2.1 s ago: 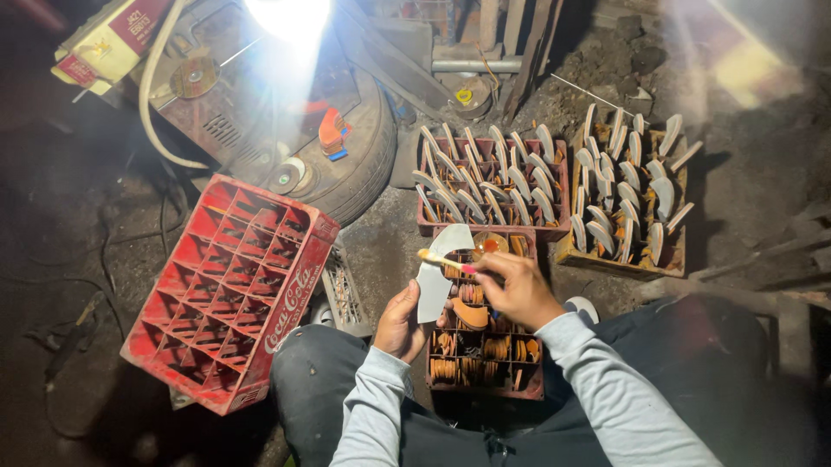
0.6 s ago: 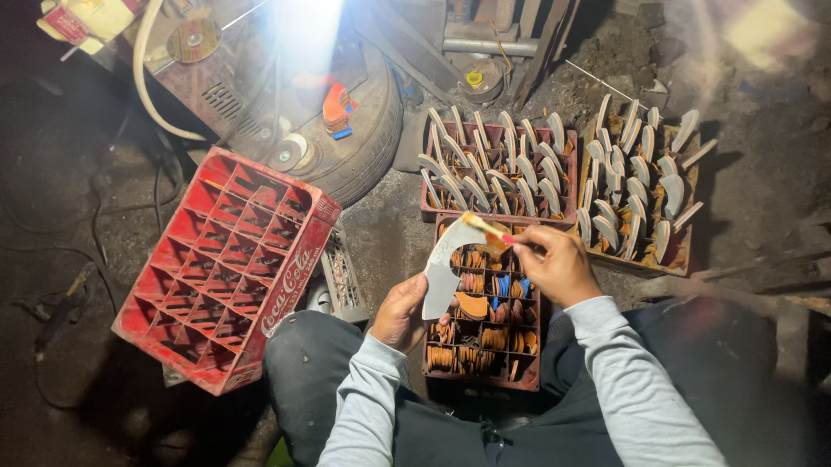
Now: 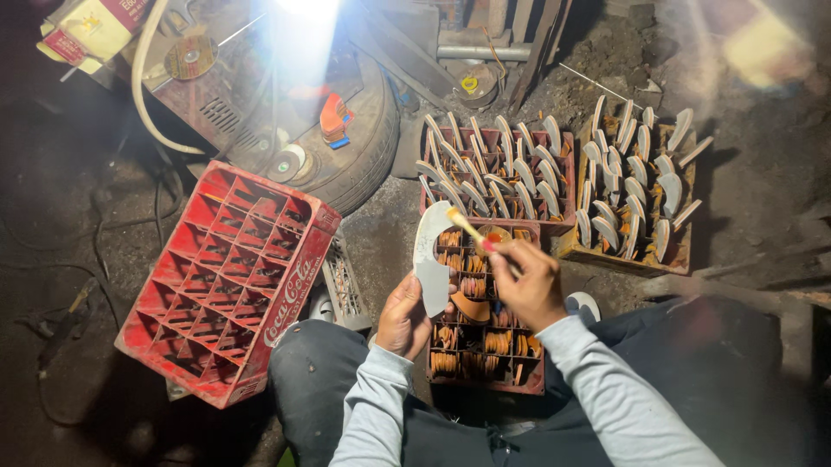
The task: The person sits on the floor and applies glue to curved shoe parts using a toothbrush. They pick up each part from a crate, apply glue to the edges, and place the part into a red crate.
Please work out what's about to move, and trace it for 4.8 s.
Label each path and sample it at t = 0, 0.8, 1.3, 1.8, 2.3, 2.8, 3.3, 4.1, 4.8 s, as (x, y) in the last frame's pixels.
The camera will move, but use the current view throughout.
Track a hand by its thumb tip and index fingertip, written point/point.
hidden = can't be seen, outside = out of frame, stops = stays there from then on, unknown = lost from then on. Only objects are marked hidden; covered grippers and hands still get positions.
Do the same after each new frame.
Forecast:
toothbrush with pink grip: (480, 240) (476, 243) (462, 257) (495, 254) (513, 234) (511, 246) (525, 242) (548, 265) (516, 251)
gray curved shoe part: (428, 257) (440, 262) (438, 262) (433, 263) (428, 256) (437, 251) (438, 260) (439, 263) (457, 273)
left hand: (413, 277)/(436, 262) (425, 280)/(448, 267) (411, 273)/(442, 267) (408, 272)/(438, 269) (424, 289)/(426, 259) (431, 292)/(427, 274) (428, 297)/(427, 279) (425, 296)/(428, 274) (430, 285)/(440, 284)
right hand: (497, 257)/(494, 255) (488, 254)/(487, 251) (485, 267)/(481, 260) (507, 266)/(501, 261) (527, 240)/(521, 236) (525, 245)/(518, 241) (534, 244)/(536, 240) (566, 271)/(553, 273) (532, 261)/(529, 254)

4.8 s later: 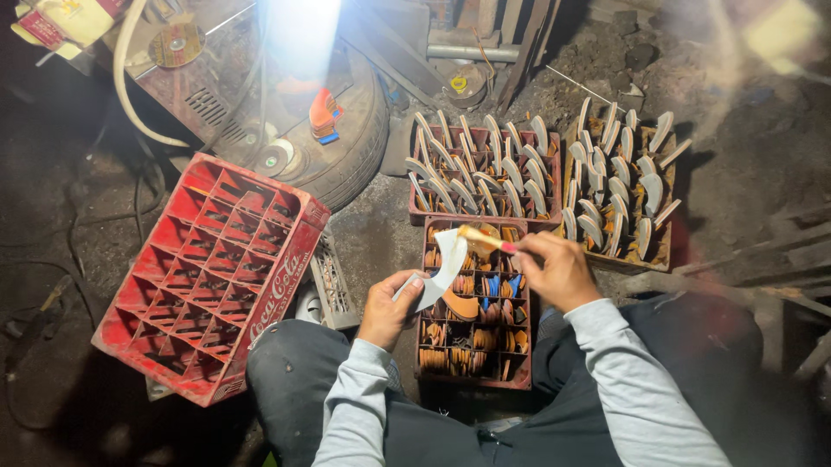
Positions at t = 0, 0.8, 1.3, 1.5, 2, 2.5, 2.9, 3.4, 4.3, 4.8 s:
toothbrush with pink grip: (503, 245) (502, 249) (515, 236) (501, 248) (510, 236) (478, 282) (486, 284) (484, 277) (500, 254) (492, 269)
gray curved shoe part: (445, 269) (459, 282) (453, 276) (449, 272) (453, 273) (441, 266) (440, 265) (443, 266) (448, 276) (453, 276)
right hand: (518, 255)/(515, 248) (522, 259)/(518, 251) (526, 250)/(522, 243) (519, 259)/(517, 250) (525, 248)/(522, 239) (501, 290)/(499, 281) (506, 287)/(503, 278) (508, 287)/(504, 277) (517, 263)/(514, 256) (509, 275)/(506, 268)

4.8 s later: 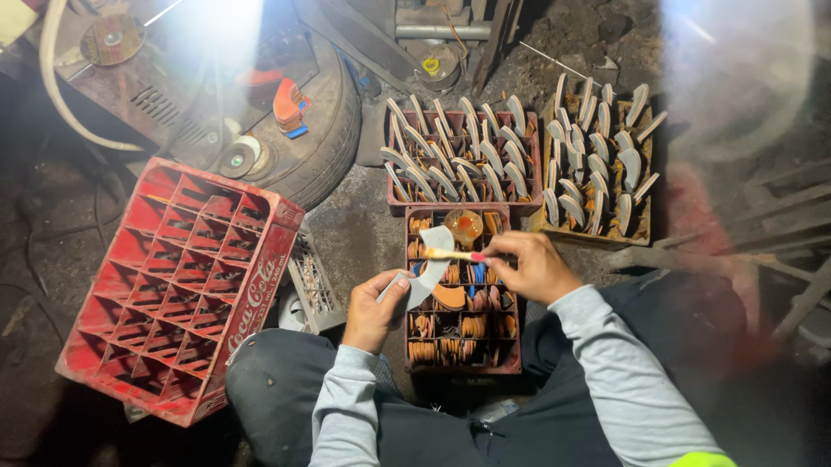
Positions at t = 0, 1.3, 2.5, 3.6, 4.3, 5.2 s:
toothbrush with pink grip: (471, 257) (488, 220) (491, 228) (495, 212) (482, 218) (494, 249)
gray curved shoe part: (432, 267) (336, 260) (112, 175) (123, 169) stops
orange curved shoe part: (449, 297) (449, 297) (449, 297) (457, 287) (469, 260) (404, 241)
left hand: (405, 282)/(414, 281) (351, 296)/(338, 284) (160, 191)/(127, 187) (442, 291)/(446, 282) (466, 282)/(461, 262) (386, 249)/(398, 240)
right hand: (489, 262)/(486, 255) (505, 229)/(504, 223) (508, 235)/(507, 228) (509, 224)/(501, 215) (498, 224)/(495, 221) (505, 258)/(504, 253)

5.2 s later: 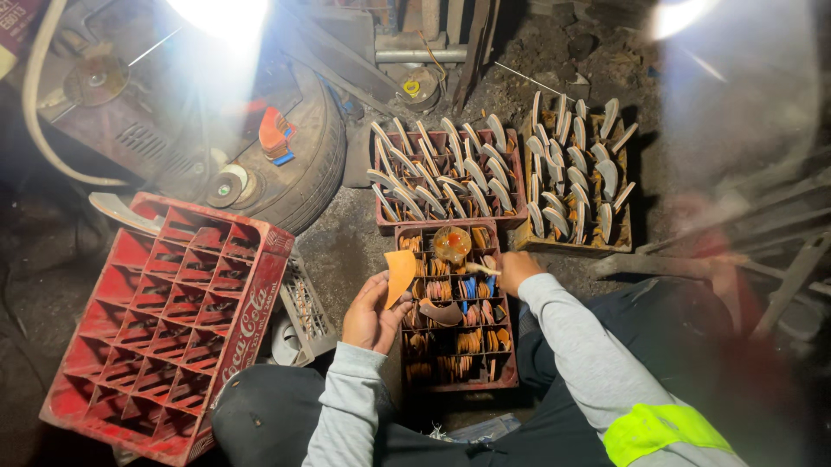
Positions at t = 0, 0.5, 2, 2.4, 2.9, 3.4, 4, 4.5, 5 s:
toothbrush with pink grip: (491, 271) (492, 299) (477, 258) (474, 248) (482, 243) (463, 268) (439, 350) (453, 313) (450, 338)
orange curved shoe part: (399, 275) (383, 270) hidden (199, 460) outside (331, 425) (388, 389) (398, 369) (397, 364)
left hand: (381, 283)/(393, 272) (370, 282)/(375, 272) outside outside/(207, 442) outside (314, 453)/(323, 407) (371, 410)/(381, 374) (381, 389)/(395, 359) (377, 382)/(395, 352)
right hand: (502, 280)/(501, 274) (518, 305)/(507, 304) (503, 275)/(492, 266) (504, 269)/(491, 258) (509, 259)/(496, 252) (490, 284)/(478, 273) (477, 346)/(453, 337) (486, 321)/(469, 314) (485, 332)/(465, 326)

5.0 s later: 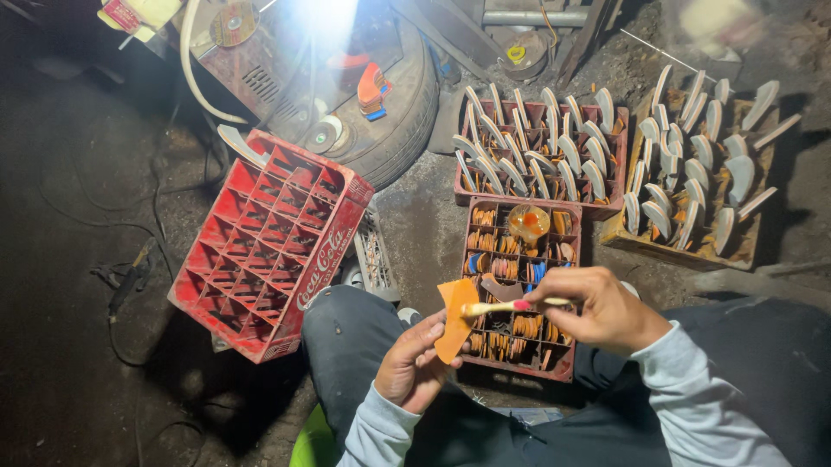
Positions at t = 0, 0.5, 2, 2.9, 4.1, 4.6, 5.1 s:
toothbrush with pink grip: (514, 306) (516, 277) (488, 263) (488, 294) (514, 254) (492, 290) (497, 278)
orange curved shoe part: (457, 318) (471, 334) (441, 298) (445, 290) (448, 291) (453, 290) (459, 300)
left hand: (435, 329)/(457, 308) (446, 338)/(470, 324) (459, 315)/(437, 275) (427, 308)/(440, 284) (424, 311)/(444, 288) (431, 311)/(448, 288) (436, 317)/(449, 292)
right hand: (553, 309)/(533, 298) (555, 289)/(536, 277) (501, 297)/(490, 306) (507, 300)/(497, 285) (530, 274)/(520, 262) (520, 293)/(510, 281) (524, 281)/(515, 268)

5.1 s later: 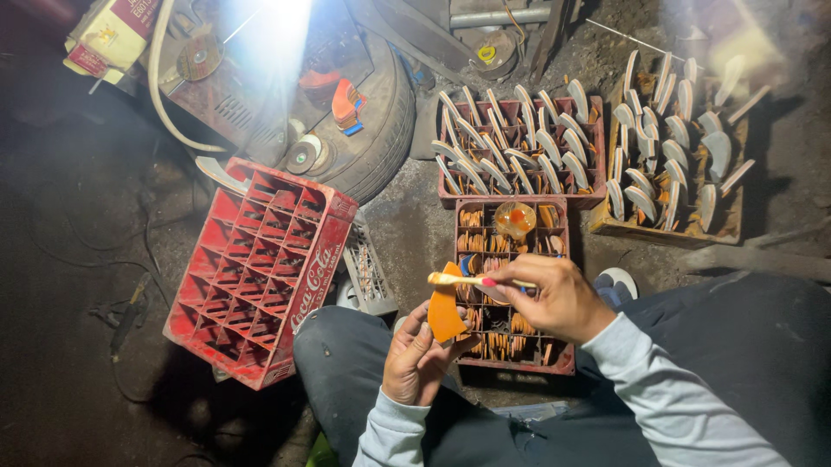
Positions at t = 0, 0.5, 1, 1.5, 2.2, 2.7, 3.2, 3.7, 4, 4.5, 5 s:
toothbrush with pink grip: (480, 282) (503, 253) (530, 242) (519, 251) (522, 251) (510, 256) (508, 255) (473, 191) (321, 139) (188, 147) (221, 179)
orange curved shoe part: (445, 306) (439, 307) (415, 326) (381, 355) (205, 195) (221, 202) (250, 197) (284, 190) (318, 204) hidden hidden
left hand: (425, 326)/(435, 300) (420, 326)/(434, 298) (397, 358)/(407, 316) (369, 390)/(389, 332) (226, 201)/(204, 199) (213, 211)/(203, 197) (229, 201)/(218, 185) (278, 218)/(275, 198) (324, 232)/(304, 203) (373, 245)/(374, 233) (410, 249)/(413, 245)
right hand: (507, 281)/(496, 269) (516, 267)/(507, 258) (545, 254)/(539, 240) (536, 262)/(532, 249) (540, 261)/(534, 250) (533, 265)/(525, 255) (531, 265)/(524, 254) (443, 225)/(445, 214) (302, 183)/(315, 186) (201, 183)/(212, 171) (245, 192)/(243, 181)

